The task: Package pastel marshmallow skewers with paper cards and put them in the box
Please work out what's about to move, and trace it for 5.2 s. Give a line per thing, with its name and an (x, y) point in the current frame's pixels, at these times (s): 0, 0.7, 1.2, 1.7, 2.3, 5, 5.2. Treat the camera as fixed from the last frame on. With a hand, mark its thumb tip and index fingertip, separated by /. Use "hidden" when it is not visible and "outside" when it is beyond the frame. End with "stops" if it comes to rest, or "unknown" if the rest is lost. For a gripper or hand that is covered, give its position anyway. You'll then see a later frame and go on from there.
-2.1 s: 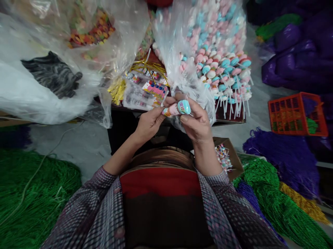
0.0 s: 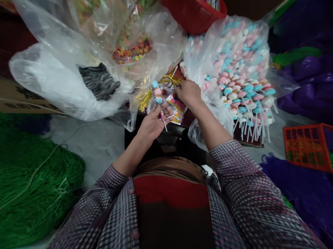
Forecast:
wrapped marshmallow skewer with blue tip: (158, 97) (165, 95) (168, 94) (178, 100) (186, 102) (207, 123) (213, 117)
gold twist tie: hidden (178, 84) (181, 94) (174, 113) (180, 109) hidden hidden
left hand: (161, 103)/(164, 107) (166, 105)/(166, 110) (168, 105)/(168, 109) unknown
right hand: (176, 88)/(175, 89) (180, 85)/(177, 89) (182, 97)/(183, 97) (175, 114)/(172, 115) (187, 118)/(181, 117) (202, 120)/(202, 127) (212, 110)/(209, 118)

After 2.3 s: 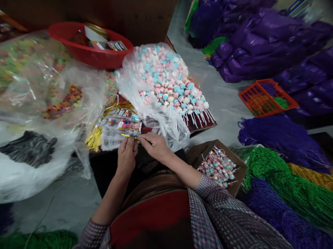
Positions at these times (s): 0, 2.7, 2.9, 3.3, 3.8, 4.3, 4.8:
wrapped marshmallow skewer with blue tip: (130, 127) (145, 141) (142, 136) (137, 141) (152, 163) (213, 160) hidden
left hand: (136, 135)/(135, 142) (131, 153)/(147, 136) (135, 162)/(154, 153) (125, 139)/(143, 154) (148, 155)/(157, 154) (136, 143)/(142, 138) (125, 121)/(122, 125)
right hand: (138, 139)/(135, 140) (144, 138)/(149, 143) (143, 129)/(148, 134) (138, 138)/(140, 141) (142, 148)/(148, 148) (208, 151)/(207, 149) (204, 151)/(199, 146)

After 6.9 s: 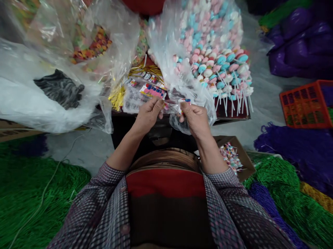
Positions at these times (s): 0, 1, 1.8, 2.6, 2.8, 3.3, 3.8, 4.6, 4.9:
marshmallow skewer with pink tip: hidden hidden (246, 54) (248, 48) (259, 36) (234, 62) (196, 96) (195, 108) (197, 108)
clear printed candy wrapper: (172, 106) (172, 101) (163, 104) (158, 95) (161, 95) (160, 98) (161, 102) (163, 109) (163, 108)
right hand: (180, 102)/(179, 113) (181, 97)/(187, 114) (250, 62)/(253, 66) (256, 67)/(246, 73) (262, 62)/(261, 71) (244, 87)/(239, 96) (223, 104)/(219, 109) (220, 112)/(221, 113) (222, 112)/(222, 114)

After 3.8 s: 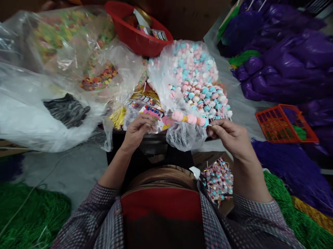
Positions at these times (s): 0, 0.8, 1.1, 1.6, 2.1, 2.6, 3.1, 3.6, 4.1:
marshmallow skewer with pink tip: (189, 119) (189, 128) (190, 128) (197, 128) (190, 132) (182, 135) (177, 131) (173, 126) (167, 125)
clear printed candy wrapper: (160, 123) (162, 129) (162, 128) (165, 130) (168, 132) (167, 135) (160, 123) (162, 109) (158, 113)
left hand: (150, 125)/(153, 126) (154, 126)/(155, 126) (153, 125)/(154, 125) (154, 127)/(155, 128) (157, 128)/(158, 128) (160, 130)/(161, 130) (148, 114)/(158, 112) (164, 115)/(167, 109) (159, 110)/(165, 105)
right hand: (210, 126)/(208, 129) (209, 132)/(210, 132) (211, 132)/(211, 133) (213, 132)/(213, 135) (212, 135)/(212, 136) (202, 139)/(201, 140) (193, 141)/(193, 143) (182, 140)/(181, 142) (177, 139)/(173, 139)

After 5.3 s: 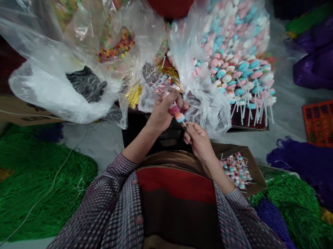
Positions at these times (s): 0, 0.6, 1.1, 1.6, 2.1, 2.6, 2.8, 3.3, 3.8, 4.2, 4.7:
marshmallow skewer with pink tip: (174, 108) (171, 106) (169, 86) (174, 87) (173, 86) (169, 89) (196, 104) (200, 105) (152, 81) (144, 81) (150, 82)
clear printed candy wrapper: (164, 94) (165, 97) (170, 90) (176, 89) (174, 90) (170, 91) (196, 104) (200, 105) (152, 81) (144, 79) (150, 82)
left hand: (172, 84)/(176, 93) (177, 88)/(181, 89) (187, 99)/(187, 99) (189, 112)/(183, 118) (178, 94)/(181, 96) (185, 101)/(186, 106) (202, 126)/(194, 134) (195, 120)/(189, 127) (156, 94)/(157, 104) (148, 91)/(149, 100) (153, 92)/(155, 101)
right hand: (187, 125)/(183, 129) (186, 122)/(181, 127) (182, 122)/(178, 126) (187, 120)/(187, 109) (184, 120)/(179, 113) (185, 122)/(180, 122) (219, 113)/(203, 103) (191, 112)/(191, 102) (170, 80)/(168, 84) (179, 82)/(179, 82) (174, 75)/(171, 77)

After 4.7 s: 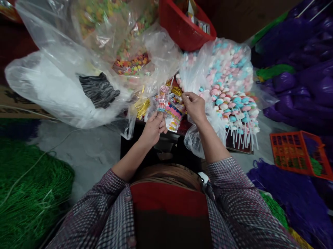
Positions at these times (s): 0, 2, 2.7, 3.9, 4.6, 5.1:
marshmallow skewer with pink tip: (163, 99) (190, 107) (201, 117) (199, 111) (193, 158) hidden
clear printed candy wrapper: (163, 98) (190, 107) (201, 117) (197, 114) (194, 158) hidden
gold twist tie: (178, 90) (179, 119) (189, 130) (193, 130) hidden hidden
left hand: (164, 108)/(164, 116) (184, 115)/(180, 125) (188, 127)/(186, 138) (188, 103)/(191, 131) (199, 158)/(206, 159) (175, 103)/(175, 104)
right hand: (182, 96)/(178, 96) (186, 124)/(183, 125) (189, 128)/(190, 132) (194, 129)/(188, 133) (205, 150)/(201, 151) (234, 185)/(235, 190)

